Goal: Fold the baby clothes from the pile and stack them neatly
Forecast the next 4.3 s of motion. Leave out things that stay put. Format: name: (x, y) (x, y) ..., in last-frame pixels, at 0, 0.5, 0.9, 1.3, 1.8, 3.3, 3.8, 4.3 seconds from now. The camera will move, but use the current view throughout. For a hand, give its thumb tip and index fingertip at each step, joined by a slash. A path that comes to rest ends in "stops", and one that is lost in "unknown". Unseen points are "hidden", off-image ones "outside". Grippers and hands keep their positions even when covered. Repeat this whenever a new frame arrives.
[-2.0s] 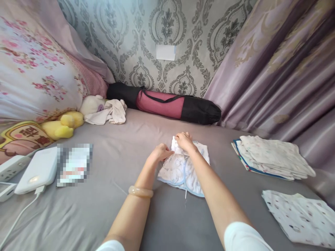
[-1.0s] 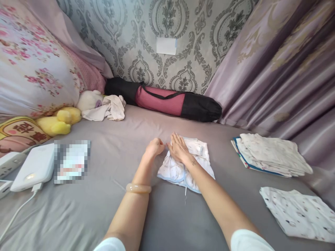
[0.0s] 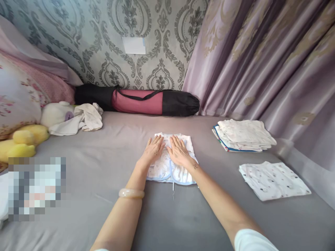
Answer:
white baby top with blue trim: (172, 160) (171, 158) (172, 159) (173, 158) (173, 161) (175, 145) (173, 143) (174, 141)
right hand: (167, 147)/(171, 138) (172, 148)/(178, 140) (191, 144)/(191, 137) (184, 176)/(184, 161) (206, 185)/(195, 172) (199, 144)/(195, 143) (193, 136)/(190, 139) (196, 134)/(194, 134)

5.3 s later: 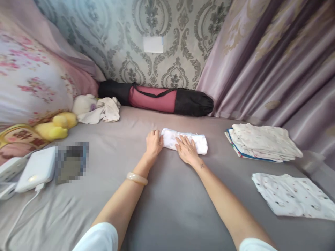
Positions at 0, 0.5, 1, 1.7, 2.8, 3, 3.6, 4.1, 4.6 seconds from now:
left hand: (162, 137)/(161, 133) (126, 166)/(127, 158) (81, 179)/(77, 172) (85, 166)/(77, 163) (165, 159)/(167, 154) (168, 146)/(169, 140) (169, 138)/(167, 134) (164, 138)/(159, 137) (168, 139)/(162, 141)
right hand: (176, 145)/(175, 138) (188, 143)/(190, 133) (189, 148)/(193, 139) (189, 148)/(194, 139) (180, 133)/(179, 127) (192, 135)/(193, 128) (205, 140)/(204, 135) (202, 143)/(203, 146) (193, 145)/(195, 144)

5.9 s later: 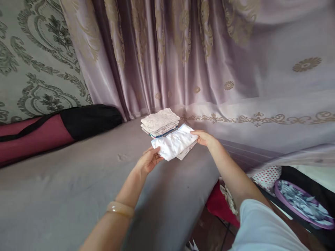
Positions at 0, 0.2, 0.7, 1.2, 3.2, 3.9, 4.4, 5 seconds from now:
white baby top with blue trim: (175, 142) (180, 140) (183, 142) (180, 141) hidden (162, 150) stops
plain white long-sleeved baby shirt: outside outside outside outside outside outside outside (47, 195)
left hand: (161, 148)/(161, 146) (168, 148)/(168, 146) (175, 149)/(174, 147) (171, 147)/(173, 147) outside outside (40, 186)/(51, 178) (102, 165)/(108, 164)
right hand: (190, 134)/(189, 131) (193, 131)/(193, 130) (193, 131)/(193, 131) (191, 133)/(191, 128) (123, 167)/(122, 156) (104, 186)/(107, 172) (103, 185)/(106, 173) (112, 176)/(111, 157)

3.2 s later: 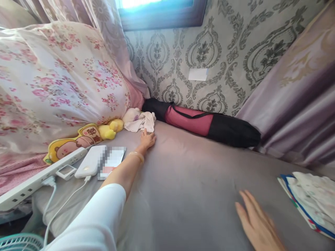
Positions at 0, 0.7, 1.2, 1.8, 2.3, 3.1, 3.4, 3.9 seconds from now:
plain white long-sleeved baby shirt: (142, 123) (144, 124) (171, 150) (204, 178) (207, 175) (209, 175) (205, 174) (216, 183)
left hand: (155, 137)/(154, 134) (153, 136)/(153, 135) (189, 157)/(192, 156) (241, 194)/(238, 194) (201, 156)/(200, 155) (145, 142)/(141, 138) (186, 158)/(183, 153) (185, 166)/(185, 162)
right hand: (239, 208)/(241, 192) (213, 200)/(216, 189) (214, 200)/(217, 189) (228, 205)/(236, 185) (239, 201)/(233, 187) (324, 233)/(316, 220) outside outside

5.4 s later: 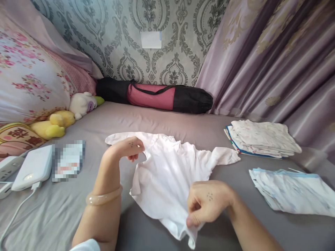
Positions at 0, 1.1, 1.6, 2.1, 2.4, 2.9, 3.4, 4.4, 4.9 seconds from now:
plain white long-sleeved baby shirt: (170, 178) (174, 183) (169, 183) (173, 186) (173, 192) (184, 185) (244, 150) (172, 174) (170, 183)
left hand: (145, 152)/(143, 155) (154, 137)/(158, 135) (156, 133)/(158, 128) (170, 136)/(178, 128) (181, 158)/(186, 145) (179, 160)/(181, 151) (198, 163)/(199, 160) unknown
right hand: (189, 226)/(197, 227) (207, 152)/(206, 152) (167, 206)/(163, 202) (192, 140)/(187, 137) (188, 130)/(174, 137) (202, 130)/(205, 133) (327, 74)/(334, 81) (213, 140)/(213, 138) (203, 159)/(195, 155)

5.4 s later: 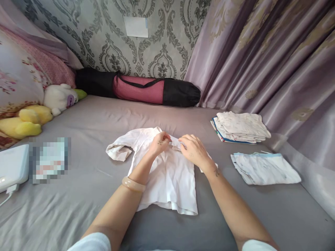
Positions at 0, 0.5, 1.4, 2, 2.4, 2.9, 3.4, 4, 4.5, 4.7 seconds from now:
left hand: (166, 142)/(171, 140) (169, 147)/(175, 145) (180, 147)/(185, 146) (179, 146)/(180, 147) (179, 145)/(182, 145) (178, 144)/(179, 143) (181, 143)/(180, 144) (177, 141)/(180, 142) stops
right hand: (183, 146)/(178, 143) (177, 142)/(174, 144) (186, 143)/(182, 143) (185, 140)/(183, 141) (183, 140)/(181, 141) (182, 140)/(179, 144) (184, 142)/(180, 146) (183, 140)/(180, 143) (180, 141)/(177, 142) (181, 141)/(178, 142)

